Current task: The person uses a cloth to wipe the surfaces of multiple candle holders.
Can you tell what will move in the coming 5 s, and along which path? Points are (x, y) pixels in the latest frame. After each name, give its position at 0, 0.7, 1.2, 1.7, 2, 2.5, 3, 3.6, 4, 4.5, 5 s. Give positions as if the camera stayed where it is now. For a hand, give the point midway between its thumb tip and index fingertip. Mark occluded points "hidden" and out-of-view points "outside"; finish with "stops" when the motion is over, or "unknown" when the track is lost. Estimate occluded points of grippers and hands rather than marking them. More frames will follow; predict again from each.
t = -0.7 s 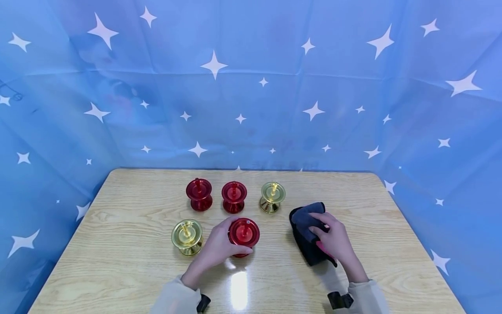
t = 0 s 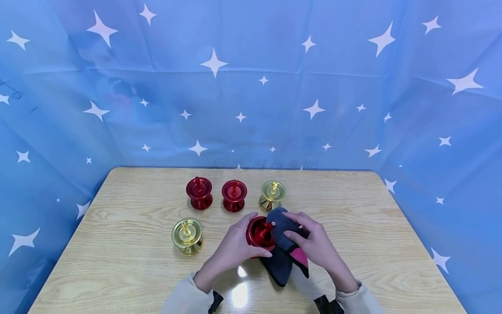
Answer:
dark gray and pink cloth: (284, 245) (275, 250) (272, 250) (272, 252) (271, 253) (272, 256) (272, 254) (282, 246) (276, 250) (275, 250) (278, 243)
right hand: (290, 224) (280, 231) (287, 231) (277, 235) (275, 235) (275, 239) (279, 237) (289, 232) (276, 235) (276, 240) (285, 238)

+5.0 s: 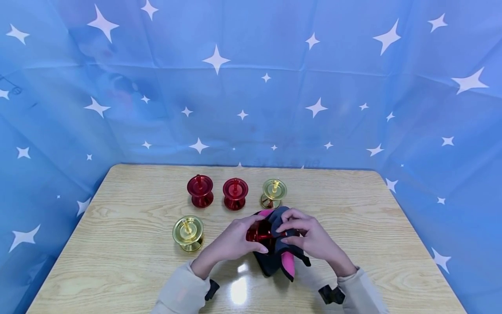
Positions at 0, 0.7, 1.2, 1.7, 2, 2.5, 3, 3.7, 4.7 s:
red metal candle holder: (260, 235) (254, 227) (255, 239) (255, 235) (257, 239) (254, 224) (260, 235) (254, 228) (260, 233)
dark gray and pink cloth: (280, 242) (274, 242) (278, 241) (273, 243) (275, 243) (268, 240) (280, 236) (270, 242) (277, 242)
left hand: (274, 233) (267, 224) (270, 233) (269, 229) (270, 232) (267, 220) (268, 227) stops
right hand: (286, 237) (279, 231) (281, 234) (278, 237) (278, 234) (277, 227) (281, 223) (277, 229) (282, 223)

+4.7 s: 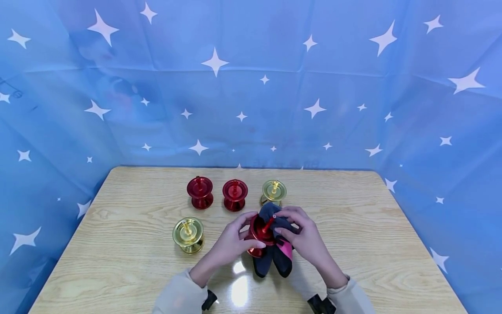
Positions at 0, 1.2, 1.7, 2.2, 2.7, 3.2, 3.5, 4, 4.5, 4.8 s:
red metal candle holder: (260, 234) (254, 215) (261, 215) (264, 215) (261, 218) (263, 219) (258, 223) (264, 220) stops
left hand: (268, 227) (256, 203) (265, 221) (266, 221) (268, 226) stops
right hand: (282, 223) (281, 226) (287, 223) (286, 224) (278, 231) (288, 230) (282, 232) (288, 232) stops

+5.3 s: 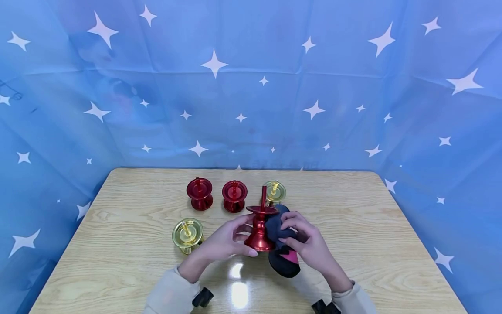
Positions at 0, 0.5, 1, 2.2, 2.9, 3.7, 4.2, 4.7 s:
red metal candle holder: (261, 224) (262, 228) (253, 227) (232, 232) stops
gold metal candle holder: (187, 235) (187, 235) (187, 235) (187, 235) (187, 235) (188, 236) (187, 235) (204, 232)
dark gray and pink cloth: (282, 241) (283, 249) (284, 240) (306, 232) (307, 232) (307, 234) (306, 233) (308, 226)
left hand: (265, 232) (262, 222) (255, 219) (234, 229) (226, 216) (191, 232) (193, 232) (213, 227)
right hand: (286, 236) (288, 236) (297, 231) (329, 220) (329, 220) (328, 223) (328, 222) (323, 215)

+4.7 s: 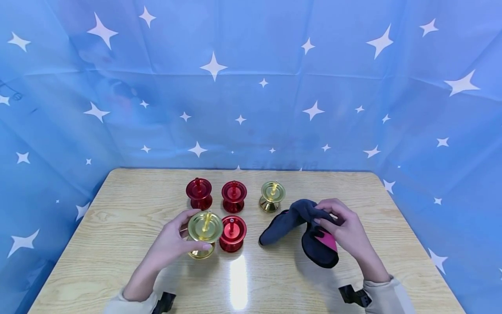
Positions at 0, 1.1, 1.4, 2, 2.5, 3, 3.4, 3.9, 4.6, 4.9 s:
gold metal candle holder: (204, 233) (260, 237) (258, 239) (260, 239) (261, 241) (262, 240) (263, 243) (264, 242) (263, 230) (264, 235)
dark gray and pink cloth: (307, 227) (289, 244) (286, 246) (289, 248) (296, 244) (292, 244) (294, 244) (305, 241) (288, 238) (287, 240)
left hand: (213, 228) (273, 228) (275, 232) (277, 234) (274, 236) (275, 229) (278, 234) (276, 236) (273, 222) (275, 228)
right hand: (322, 215) (282, 226) (278, 231) (282, 235) (292, 232) (285, 232) (286, 240) (304, 231) (290, 232) (289, 240)

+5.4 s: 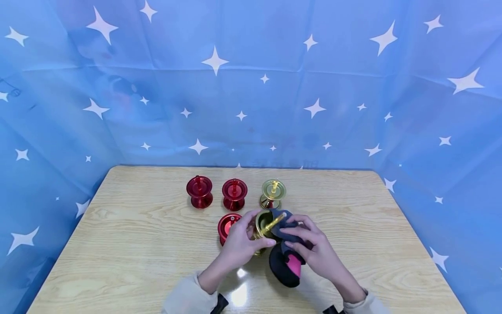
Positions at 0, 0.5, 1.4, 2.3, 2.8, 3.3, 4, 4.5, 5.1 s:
gold metal candle holder: (264, 231) (267, 245) (269, 237) (263, 232) (259, 231) (265, 233) (263, 231) (263, 218) (273, 222)
left hand: (276, 225) (279, 235) (271, 227) (271, 225) (269, 225) (267, 220) (269, 224) (261, 206) (276, 229)
right hand: (290, 239) (294, 238) (299, 232) (288, 241) (287, 235) (293, 231) (289, 236) (306, 224) (298, 226)

